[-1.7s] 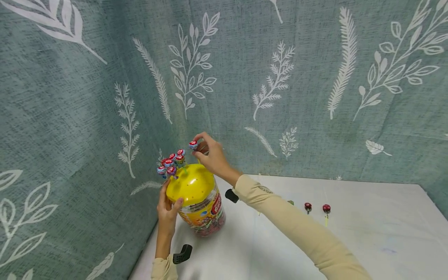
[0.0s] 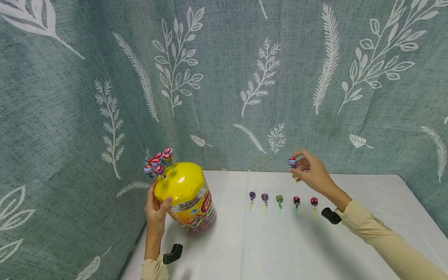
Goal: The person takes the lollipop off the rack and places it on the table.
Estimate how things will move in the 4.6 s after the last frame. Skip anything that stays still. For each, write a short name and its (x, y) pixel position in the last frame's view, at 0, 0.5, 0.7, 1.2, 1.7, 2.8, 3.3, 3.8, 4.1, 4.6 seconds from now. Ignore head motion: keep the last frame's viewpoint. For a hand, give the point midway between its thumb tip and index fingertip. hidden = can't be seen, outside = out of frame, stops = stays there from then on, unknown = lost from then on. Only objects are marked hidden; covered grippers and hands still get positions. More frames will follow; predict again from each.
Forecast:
blue lollipop: (292, 163) (314, 177) (321, 183) (328, 196) (329, 202) hidden (329, 203) stops
right hand: (283, 164) (305, 179) (312, 184) (319, 197) (322, 202) (273, 167) (234, 160) (193, 159) (171, 159) (160, 157)

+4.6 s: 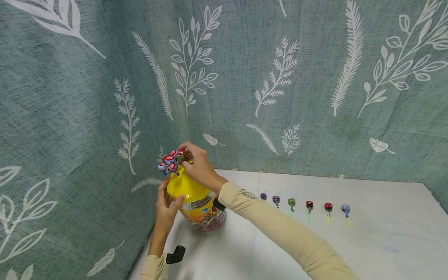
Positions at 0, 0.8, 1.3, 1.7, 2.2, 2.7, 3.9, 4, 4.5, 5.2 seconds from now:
green lollipop: (181, 155) (218, 161) (236, 176) (246, 190) (257, 207) (263, 219) stops
right hand: (174, 155) (209, 162) (226, 177) (236, 190) (247, 207) (253, 219) (244, 192) (240, 187) (219, 165) (182, 152)

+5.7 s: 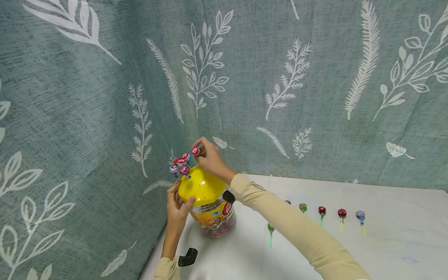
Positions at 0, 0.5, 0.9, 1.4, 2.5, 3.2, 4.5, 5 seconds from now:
blue lollipop: (196, 152) (212, 147) (232, 162) (261, 185) (286, 220) (288, 230) stops
right hand: (190, 152) (205, 149) (225, 164) (252, 185) (277, 220) (280, 230) (261, 207) (234, 186)

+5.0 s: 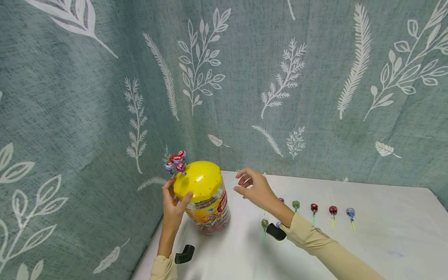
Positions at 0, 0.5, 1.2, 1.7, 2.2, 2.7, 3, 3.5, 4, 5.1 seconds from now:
purple lollipop: (181, 166) (181, 166) (179, 167) (181, 162) (201, 160) (228, 167) (238, 170) (252, 181) (268, 194) (294, 220)
right hand: (229, 182) (204, 170) (173, 170) (175, 163) (195, 160) (220, 169) (230, 172) (244, 182) (260, 195) (286, 221)

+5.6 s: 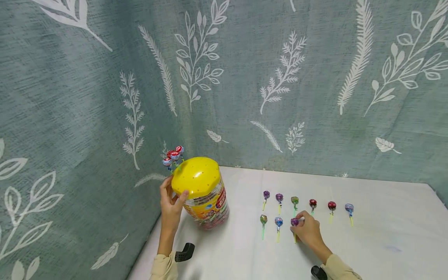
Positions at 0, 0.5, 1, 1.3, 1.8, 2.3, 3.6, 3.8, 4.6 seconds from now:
blue lollipop: (180, 149) (180, 149) (180, 149) (180, 149) (180, 149) (180, 149) (187, 145) (196, 146) (235, 165)
right hand: (287, 223) (286, 213) (263, 185) (246, 174) (223, 161) (197, 153) (181, 145) (191, 147) (229, 166)

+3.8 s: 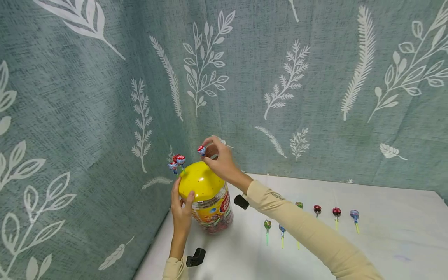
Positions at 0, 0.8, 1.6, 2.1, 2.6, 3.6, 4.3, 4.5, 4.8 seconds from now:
blue lollipop: (202, 150) (240, 169) (285, 191) (307, 207) (318, 227) (318, 232) (318, 237) (318, 237) hidden
right hand: (196, 151) (234, 170) (278, 192) (298, 207) (310, 226) (313, 230) (277, 202) (268, 195) (248, 183)

